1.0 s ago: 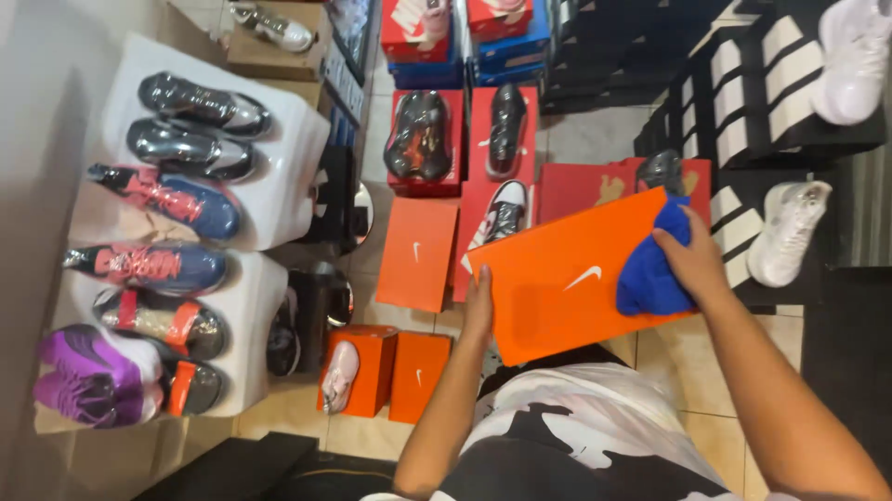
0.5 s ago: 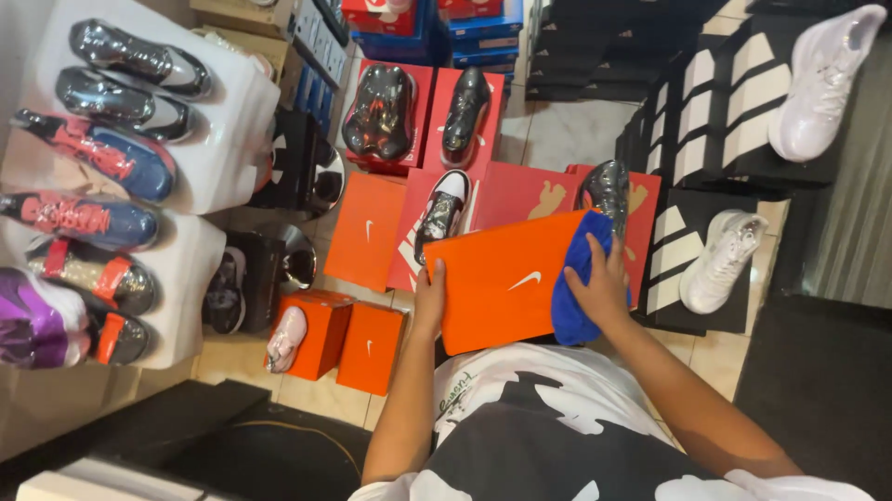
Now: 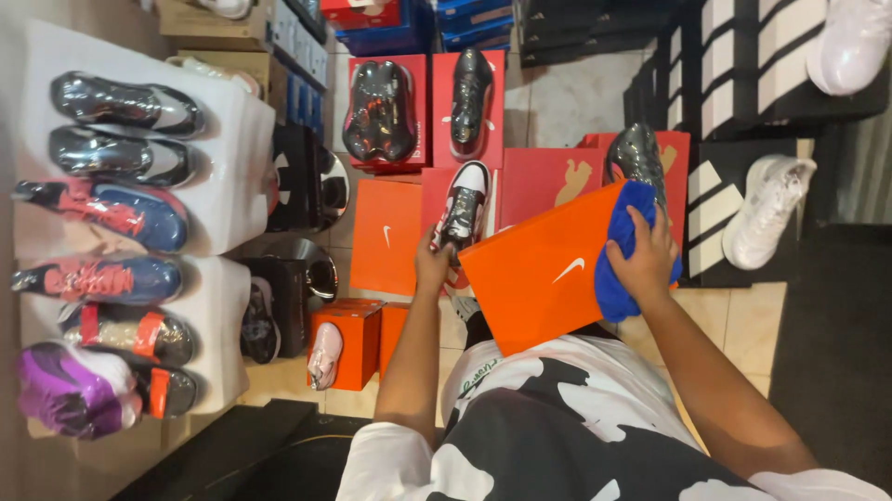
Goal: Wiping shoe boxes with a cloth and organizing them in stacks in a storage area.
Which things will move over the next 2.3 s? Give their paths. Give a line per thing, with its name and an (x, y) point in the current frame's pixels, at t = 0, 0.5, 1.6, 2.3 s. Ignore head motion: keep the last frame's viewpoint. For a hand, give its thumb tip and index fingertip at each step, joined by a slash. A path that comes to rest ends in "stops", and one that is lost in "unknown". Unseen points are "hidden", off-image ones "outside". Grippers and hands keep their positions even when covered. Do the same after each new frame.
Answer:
orange Nike shoe box: (564, 270) (562, 263) (562, 257) (563, 250)
blue cloth: (630, 253) (584, 257) (491, 249) (592, 281)
left hand: (451, 245)/(436, 226) (528, 280)/(526, 250) (533, 279)/(533, 276) (522, 273)/(517, 245)
right hand: (609, 245)/(629, 208) (545, 258)/(542, 226) (451, 249)/(458, 246) (561, 291)/(542, 261)

